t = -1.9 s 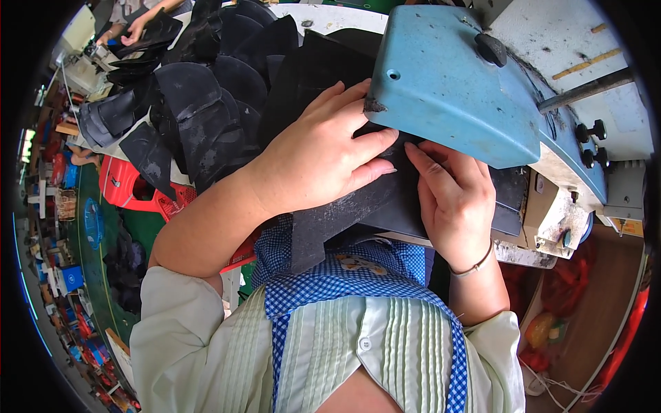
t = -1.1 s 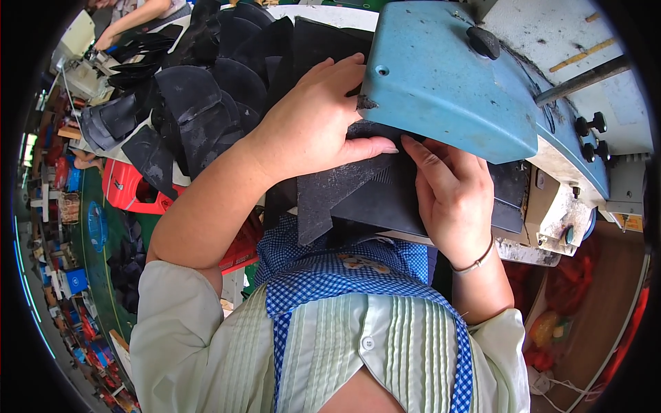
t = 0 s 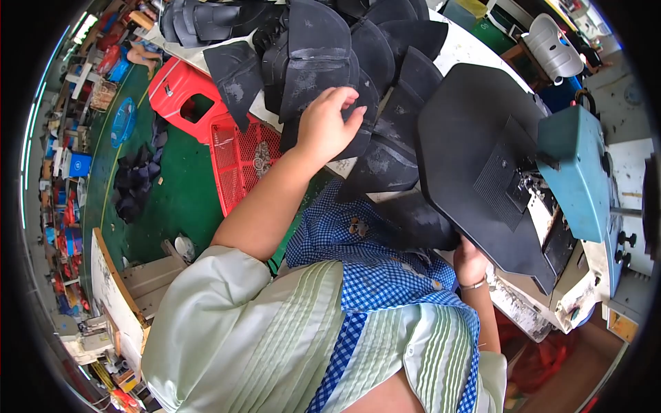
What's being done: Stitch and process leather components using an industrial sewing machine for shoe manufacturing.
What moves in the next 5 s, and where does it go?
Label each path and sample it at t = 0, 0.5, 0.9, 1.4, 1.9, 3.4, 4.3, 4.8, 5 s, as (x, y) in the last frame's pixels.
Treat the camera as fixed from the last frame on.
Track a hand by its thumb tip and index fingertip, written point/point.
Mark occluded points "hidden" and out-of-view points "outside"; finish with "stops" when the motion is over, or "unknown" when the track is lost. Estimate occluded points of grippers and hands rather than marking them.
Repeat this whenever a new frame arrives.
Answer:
black leather shoe piece: (396, 134) (392, 120) (378, 67) (463, 231) (464, 220) (457, 197) (446, 197) (448, 203) (451, 205)
left hand: (362, 109)/(355, 97) (386, 87)/(377, 71) (337, 26)/(338, 17) (464, 215)/(491, 195) (476, 193)/(500, 178) (483, 164)/(491, 153) (480, 193)/(499, 169) (483, 197)/(499, 178) (485, 195)/(499, 180)
right hand: (462, 240)/(456, 228) (465, 255)/(461, 245) (474, 275)/(490, 288) (512, 224)/(514, 195) (514, 204)/(517, 185) stops

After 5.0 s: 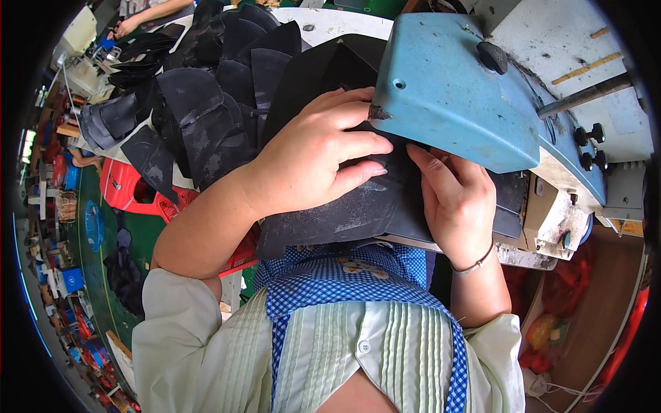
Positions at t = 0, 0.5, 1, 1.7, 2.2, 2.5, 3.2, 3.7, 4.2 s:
black leather shoe piece: (341, 202) (343, 203) (343, 193) (346, 161) (325, 173) (344, 226) hidden hidden hidden
black leather shoe piece: (198, 116) (198, 116) (198, 116) (198, 116) (198, 116) (210, 111) (289, 215) (331, 239) (371, 225)
left hand: (375, 174)/(383, 152) (378, 163)/(388, 154) (382, 168)/(393, 134) (377, 131)/(385, 99) (295, 151)/(308, 133) (199, 120)/(188, 123) (250, 188)/(254, 134) (311, 204)/(343, 170) (358, 224)/(381, 159)
right hand: (423, 167)/(416, 145) (424, 167)/(417, 148) (424, 166)/(416, 147) (433, 172)/(412, 145) (377, 243)/(363, 196) (376, 246)/(361, 241) (370, 236)/(350, 211) (396, 244)/(381, 217) (409, 211)/(392, 167)

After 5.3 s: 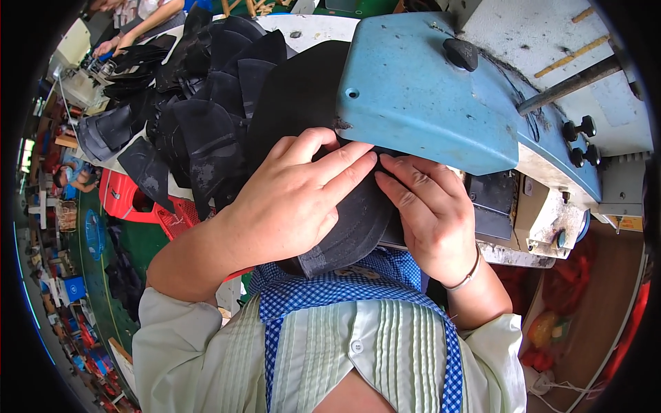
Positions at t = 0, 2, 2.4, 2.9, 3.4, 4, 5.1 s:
black leather shoe piece: (351, 222) (329, 207) (321, 207) (318, 205) (327, 207) (332, 212) (333, 194)
left hand: (330, 203)/(366, 156) (342, 172)/(361, 144) (343, 181)/(364, 153) (343, 188)/(361, 155) (349, 183)/(364, 162) (358, 182)/(363, 171) (361, 157)/(365, 134)
right hand: (402, 206)/(386, 173) (408, 193)/(390, 168) (409, 194)/(391, 169) (409, 194)/(391, 169) (409, 194)/(391, 169) (409, 188)/(397, 160) (410, 193)/(394, 155)

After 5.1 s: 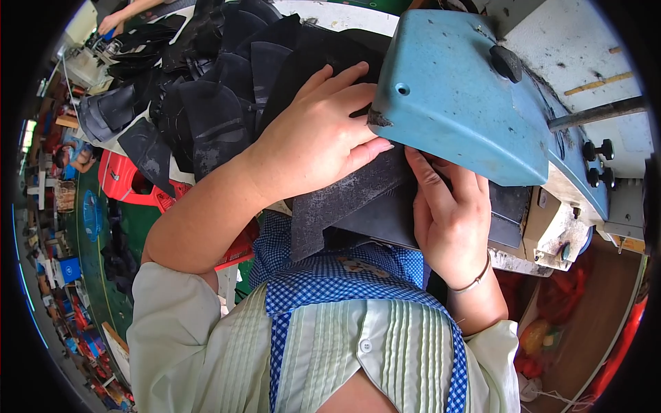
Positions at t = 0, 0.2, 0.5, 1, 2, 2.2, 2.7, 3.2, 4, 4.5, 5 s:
black leather shoe piece: (346, 188) (345, 177) (339, 157) (318, 167) (321, 225) hidden hidden hidden hidden hidden hidden
black leather shoe piece: (216, 128) (216, 128) (216, 128) (216, 128) (197, 128) (233, 207) (277, 220) (302, 230) (362, 239) (375, 223) (376, 219)
left hand: (380, 153)/(385, 129) (379, 140)/(386, 115) (372, 117)/(385, 81) (326, 213)/(274, 60) (169, 125)/(164, 119) (201, 183)/(200, 174) (238, 194)/(228, 190) (273, 192)/(266, 192) (329, 187)/(340, 147) (367, 191)/(390, 157) (371, 183)/(394, 151)
right hand: (426, 194)/(414, 154) (429, 191)/(414, 152) (434, 185)/(416, 150) (372, 253)/(353, 179) (381, 254)/(367, 255) (330, 228)/(289, 240) (356, 276)/(320, 250) (440, 295)/(438, 263) (415, 213)/(408, 181) (424, 194)/(411, 173) (424, 193)/(411, 168)

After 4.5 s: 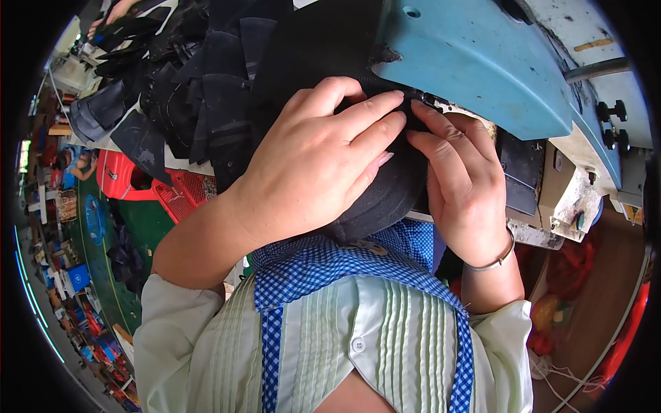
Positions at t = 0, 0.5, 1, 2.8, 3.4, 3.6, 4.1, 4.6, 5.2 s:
black leather shoe piece: (382, 191) (383, 186) (368, 177) (349, 176) (344, 183) (343, 177) (345, 146) (339, 118) (333, 179)
black leather shoe piece: (254, 50) (254, 50) (254, 50) (254, 50) (254, 50) (254, 50) (254, 50) (254, 50) (274, 76)
left hand: (372, 156)/(394, 118) (375, 146)/(397, 110) (371, 126)/(390, 91) (377, 133)/(390, 118) (389, 157)/(402, 105) (396, 152)/(397, 99) (391, 121)/(397, 76) (364, 135)/(364, 83) (249, 87)/(236, 84)
right hand: (433, 157)/(419, 133) (434, 156)/(418, 127) (432, 158)/(416, 127) (435, 152)/(420, 123) (441, 147)/(423, 111) (441, 145)/(422, 109) (439, 147)/(418, 107) (400, 204)/(423, 120) (377, 194)/(363, 182)

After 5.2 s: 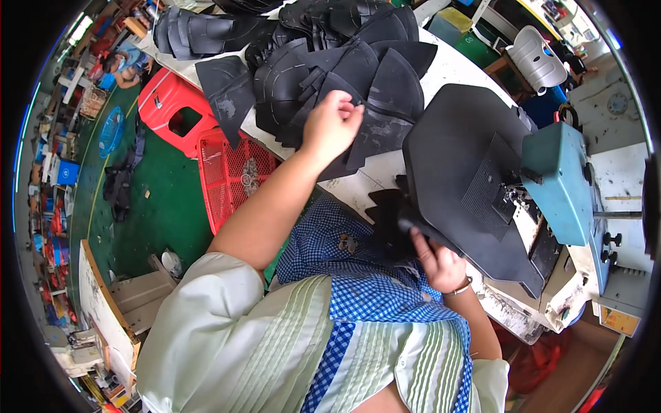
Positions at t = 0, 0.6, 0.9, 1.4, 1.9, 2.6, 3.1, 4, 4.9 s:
black leather shoe piece: (398, 222) (412, 241) hidden hidden hidden hidden hidden hidden hidden
black leather shoe piece: (387, 112) (360, 90) (442, 234) (454, 257) (457, 252) (451, 243) (447, 226) (436, 226) (441, 233)
left hand: (364, 108)/(351, 97) (323, 54)/(326, 45) (437, 179)/(444, 140) (448, 235)/(475, 219) (447, 218)/(480, 206) (457, 202)/(488, 194) (463, 183)/(494, 175) (468, 213)/(499, 201) (475, 208)/(492, 205)
right hand: (428, 249)/(425, 235) (456, 272)/(464, 293) (465, 263)/(471, 241) (484, 259)/(496, 225) (493, 238)/(500, 214) (496, 241)/(499, 217) (495, 241)/(499, 215) (497, 241)/(500, 217) (502, 235)/(507, 213)

